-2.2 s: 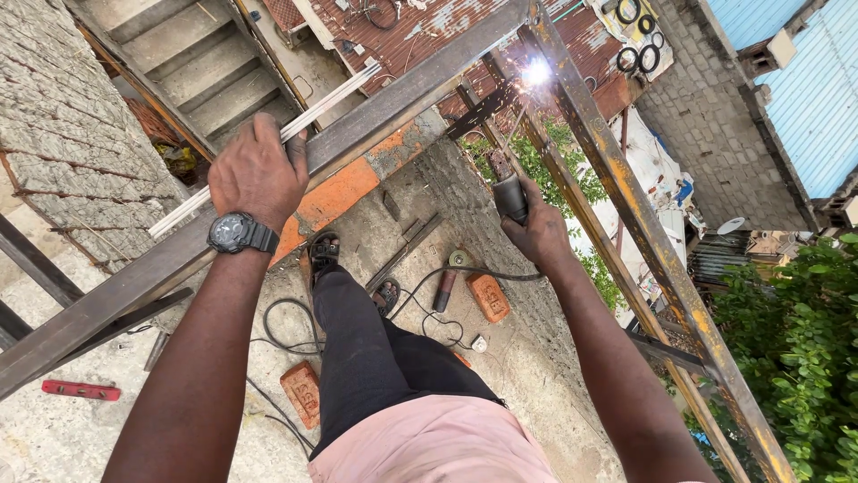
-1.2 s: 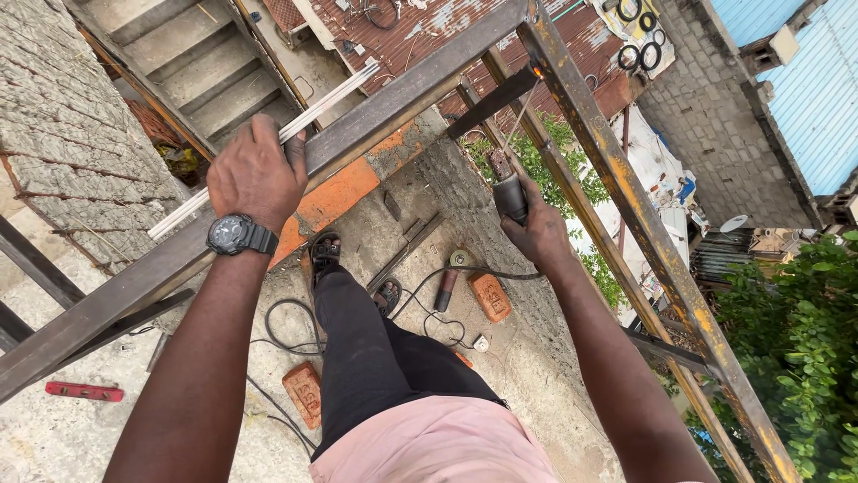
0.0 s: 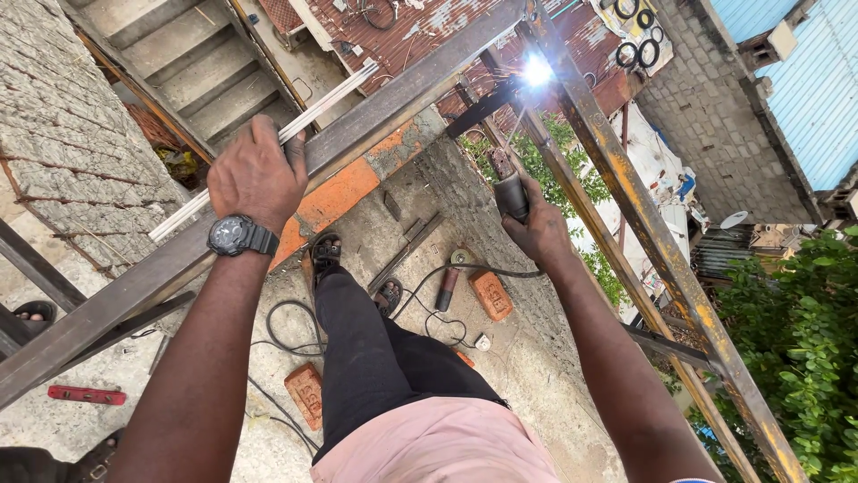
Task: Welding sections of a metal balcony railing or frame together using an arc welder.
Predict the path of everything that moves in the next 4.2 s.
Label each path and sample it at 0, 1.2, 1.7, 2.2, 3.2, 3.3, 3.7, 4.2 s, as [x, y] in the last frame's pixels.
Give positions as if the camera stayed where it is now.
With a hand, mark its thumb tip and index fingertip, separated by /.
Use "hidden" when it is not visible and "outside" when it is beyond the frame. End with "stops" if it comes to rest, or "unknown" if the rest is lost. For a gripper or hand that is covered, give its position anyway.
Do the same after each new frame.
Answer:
black welding electrode holder: [509, 192] [510, 196] [461, 258] [526, 272] [463, 188] stops
bundle of white welding rods: [264, 150] [267, 149] [272, 143] [274, 130] [265, 89] [268, 91] [260, 87] [237, 79]
left hand: [300, 136]/[270, 143] [302, 133]/[272, 139] [303, 128]/[274, 137] [300, 119]/[267, 129] [287, 106]/[243, 94] [287, 107]/[247, 106] [279, 104]/[234, 96] [253, 97]/[216, 109]
right hand: [504, 222]/[521, 178] [505, 226]/[523, 181] [462, 284]/[476, 245] [519, 283]/[550, 261] [465, 173]/[472, 193] [466, 169]/[469, 186] [465, 168]/[471, 181] [476, 184]/[472, 189]

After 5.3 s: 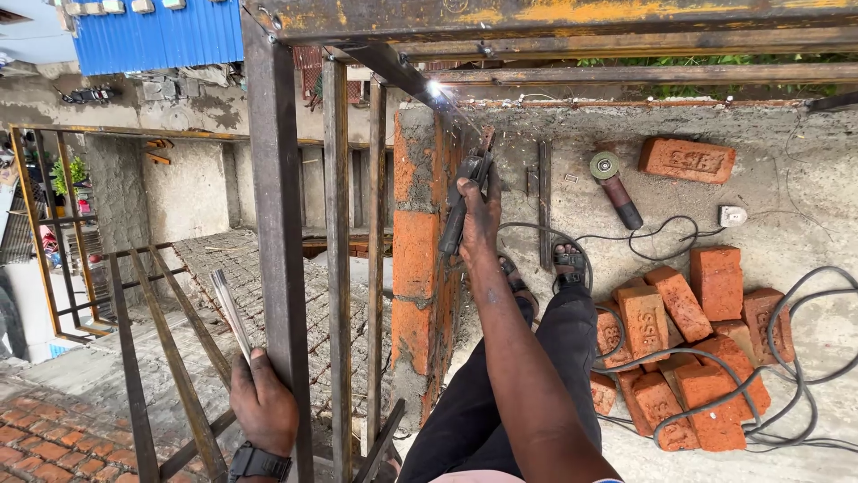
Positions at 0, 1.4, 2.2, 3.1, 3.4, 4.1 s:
black welding electrode holder: [471, 185] [472, 185] [469, 186] [482, 194] [471, 185] [490, 209]
bundle of white welding rods: [243, 343] [243, 351] [243, 359] [238, 360] [242, 360] [246, 347]
left hand: [252, 351]/[239, 356] [255, 360]/[249, 358] [252, 368]/[250, 365] [250, 374]/[247, 371] [251, 375]/[236, 369] [258, 353]/[244, 354]
right hand: [462, 185]/[487, 163] [461, 189]/[488, 164] [458, 191]/[487, 169] [473, 192]/[503, 177] [460, 190]/[491, 167] [474, 216]/[519, 192]

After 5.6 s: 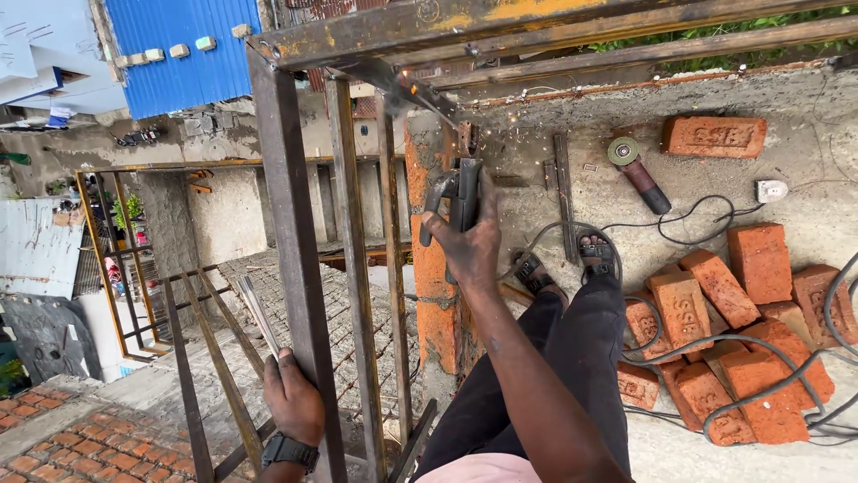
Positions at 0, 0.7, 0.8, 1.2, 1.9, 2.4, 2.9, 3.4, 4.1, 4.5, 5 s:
black welding electrode holder: [460, 190] [453, 173] [454, 174] [463, 173] [451, 176] [452, 172] [470, 191] [454, 178] [470, 187] [456, 184] [450, 181]
right hand: [427, 217]/[475, 169] [425, 200]/[474, 152] [425, 201]/[473, 152] [433, 200]/[478, 150] [420, 202]/[469, 151] [419, 198]/[469, 148] [430, 210]/[489, 169] [419, 204]/[474, 155] [433, 199]/[490, 162] [423, 208]/[478, 163] [422, 207]/[469, 158]

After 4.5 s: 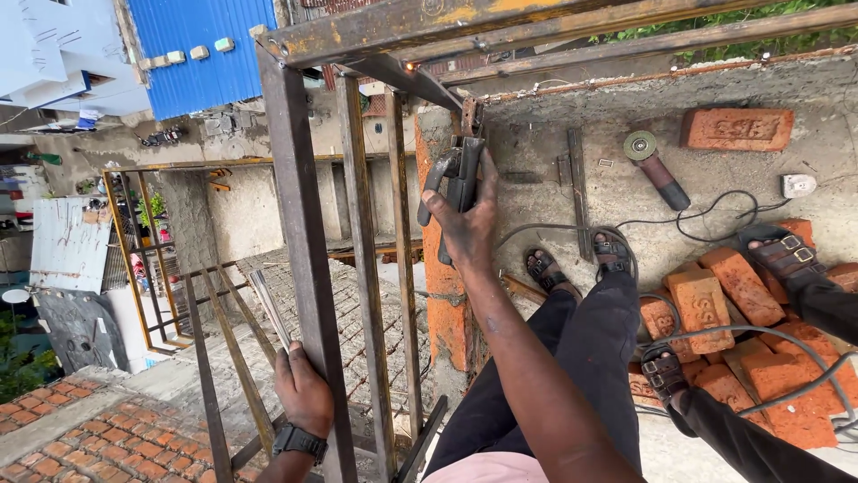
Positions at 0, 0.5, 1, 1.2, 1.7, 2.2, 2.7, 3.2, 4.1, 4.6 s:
black welding electrode holder: [461, 172] [455, 169] [480, 190] [492, 209] [540, 232] [387, 167] [339, 135] [363, 146] [371, 176] [359, 156]
bundle of white welding rods: [284, 339] [286, 344] [283, 341] [292, 338] [316, 314] [340, 293] [334, 303] [331, 306] stops
left hand: [291, 347]/[285, 348] [291, 351]/[288, 353] [290, 347]/[284, 350] [296, 341]/[289, 346] [316, 321]/[319, 324] [334, 286]/[340, 289] [328, 283]/[337, 289] [324, 286]/[337, 294] stops
right hand: [429, 195]/[483, 151] [428, 194]/[474, 147] [448, 207]/[507, 171] [468, 221]/[520, 191] [521, 240]/[547, 216] [387, 239]/[398, 117] [365, 198]/[341, 98] [378, 209]/[361, 101] [381, 245]/[383, 142] [380, 221]/[353, 118]

